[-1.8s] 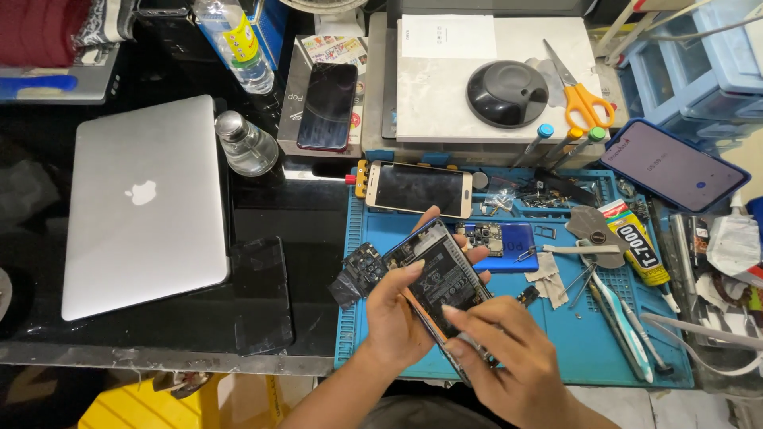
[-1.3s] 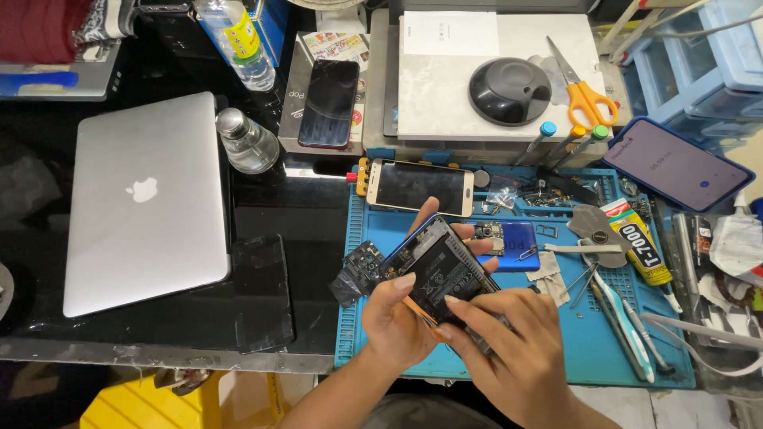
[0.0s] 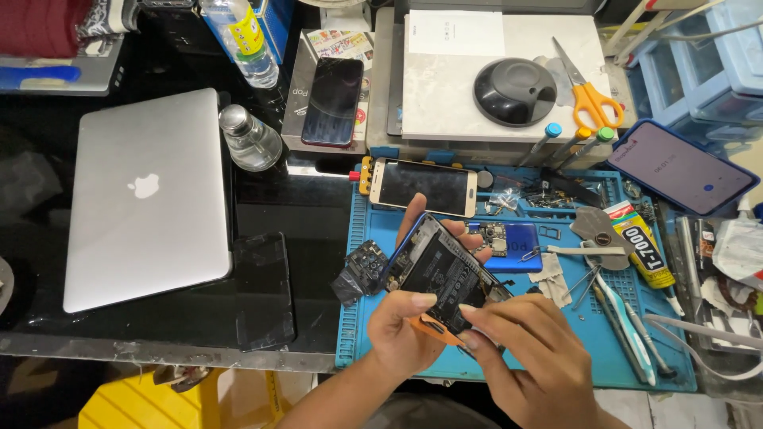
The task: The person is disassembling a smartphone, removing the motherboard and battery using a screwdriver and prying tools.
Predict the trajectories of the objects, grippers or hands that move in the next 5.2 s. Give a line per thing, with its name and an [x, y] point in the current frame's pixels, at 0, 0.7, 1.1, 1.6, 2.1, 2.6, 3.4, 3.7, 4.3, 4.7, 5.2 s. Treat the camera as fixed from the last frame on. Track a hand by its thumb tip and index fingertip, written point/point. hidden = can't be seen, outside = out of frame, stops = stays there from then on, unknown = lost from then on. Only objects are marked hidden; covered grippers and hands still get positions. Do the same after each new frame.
opened smartphone frame with blue edges: [446, 287] [450, 308] [445, 302] [443, 299] [441, 294] [435, 296] [445, 296] [441, 291] [460, 303] [463, 368] [462, 389]
black phone battery: [444, 281] [447, 305] [438, 292] [436, 288] [433, 285] [429, 292] [436, 288] [439, 289] [472, 297] hidden hidden
left hand: [429, 294]/[425, 198] [423, 317]/[428, 210] [410, 299]/[420, 204] [401, 275]/[425, 198] [393, 277]/[412, 197] [396, 302]/[396, 213] [398, 283]/[409, 206] [410, 290]/[414, 208] [457, 315]/[468, 237] [487, 366]/[500, 354] [490, 379]/[488, 368]
right hand: [469, 333]/[465, 312] [524, 314]/[523, 300] [496, 307]/[500, 281] [507, 314]/[504, 291] [511, 318]/[519, 311] [491, 307]/[501, 299] [531, 293]/[538, 285] [469, 333]/[467, 317] [449, 363]/[471, 366] outside outside

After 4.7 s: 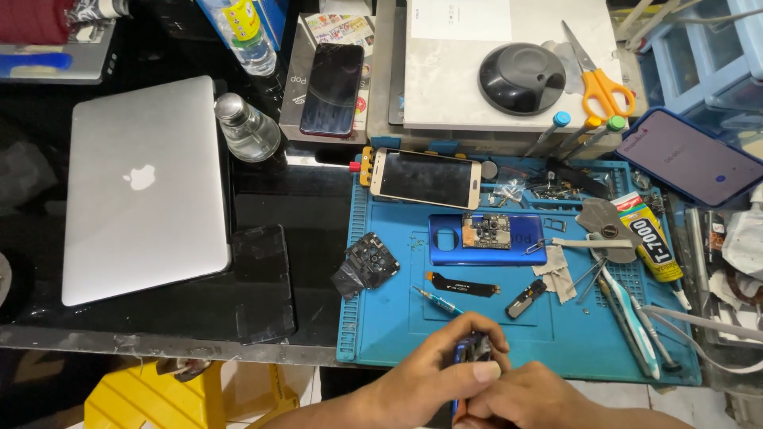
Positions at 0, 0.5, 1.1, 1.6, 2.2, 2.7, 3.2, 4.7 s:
opened smartphone frame with blue edges: [465, 363] [463, 385] [464, 399] [431, 412] [437, 357] [425, 331] [420, 335] [351, 289]
black phone battery: hidden hidden hidden [486, 412] [476, 322] [474, 290] [472, 300] [504, 273]
left hand: [490, 363]/[503, 349] [492, 375]/[490, 363] [499, 367]/[485, 360] [458, 351]/[471, 358] [434, 267]/[449, 271] [399, 255]/[431, 235] [392, 259]/[436, 227] [282, 274]/[293, 226]
right hand: outside outside [472, 397]/[467, 424] [523, 401]/outside [487, 285]/[490, 304] [492, 277]/[484, 245] [491, 282]/[471, 250] [506, 294]/[507, 291]

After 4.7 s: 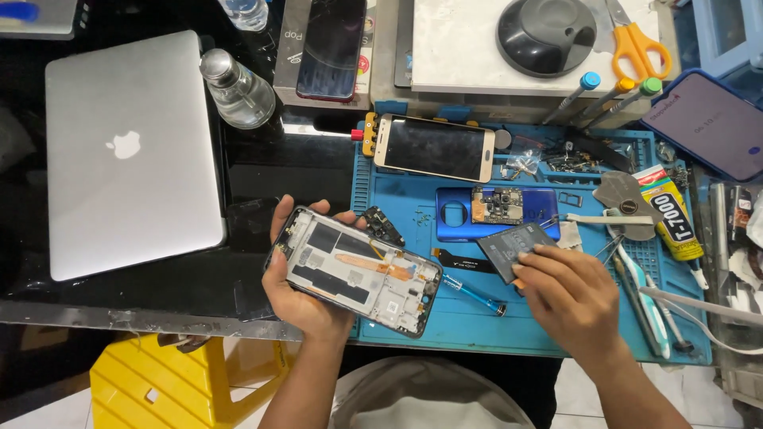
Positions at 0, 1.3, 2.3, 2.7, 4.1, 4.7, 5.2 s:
opened smartphone frame with blue edges: [355, 269] [478, 252] [431, 228] [430, 228] [429, 219] [421, 216] [420, 217]
left hand: [281, 253]/[291, 201] [406, 286]/[385, 222] [436, 256]/[423, 215] [439, 256]/[425, 214] [440, 248]/[421, 218] [434, 243]/[412, 213] [432, 243]/[411, 214]
right hand: [518, 274]/[520, 271] [557, 261]/[559, 224] [563, 243]/[561, 217] [522, 265]/[526, 260] [525, 218]/[518, 214] [545, 207]/[536, 202] [549, 204]/[543, 199]

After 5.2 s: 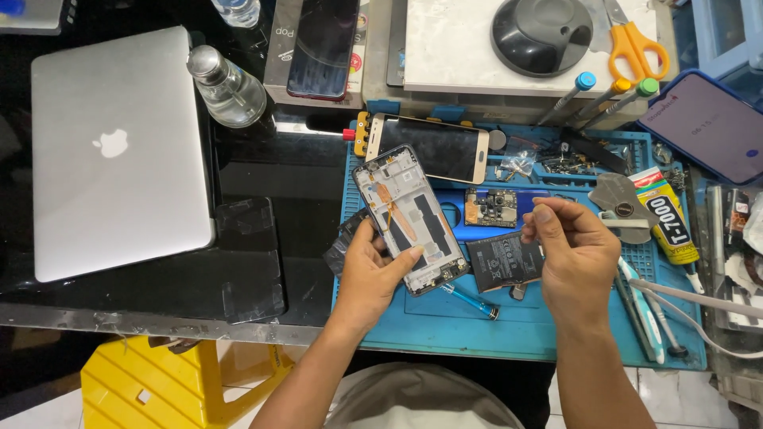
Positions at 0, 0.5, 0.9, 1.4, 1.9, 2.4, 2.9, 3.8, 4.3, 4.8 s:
opened smartphone frame with blue edges: [410, 220] [399, 216] [396, 214] [409, 217] [419, 220] [422, 224] [424, 224] [427, 222] [431, 226] [419, 229]
left hand: [421, 247]/[401, 217] [416, 242]/[392, 215] [414, 243]/[387, 213] [426, 250]/[407, 228] [425, 253]/[413, 226] [428, 256]/[420, 223] [429, 255]/[420, 222] [428, 257]/[421, 224] [431, 260]/[425, 223] [419, 257]/[410, 219]
right hand: [540, 209]/[535, 202] [544, 216]/[539, 210] [546, 211]/[559, 194] [435, 290]/[440, 280] [436, 294]/[448, 284] [440, 297]/[454, 288] [439, 298]/[452, 288] [433, 300]/[447, 286] [434, 302]/[448, 289] [476, 293]/[487, 248]

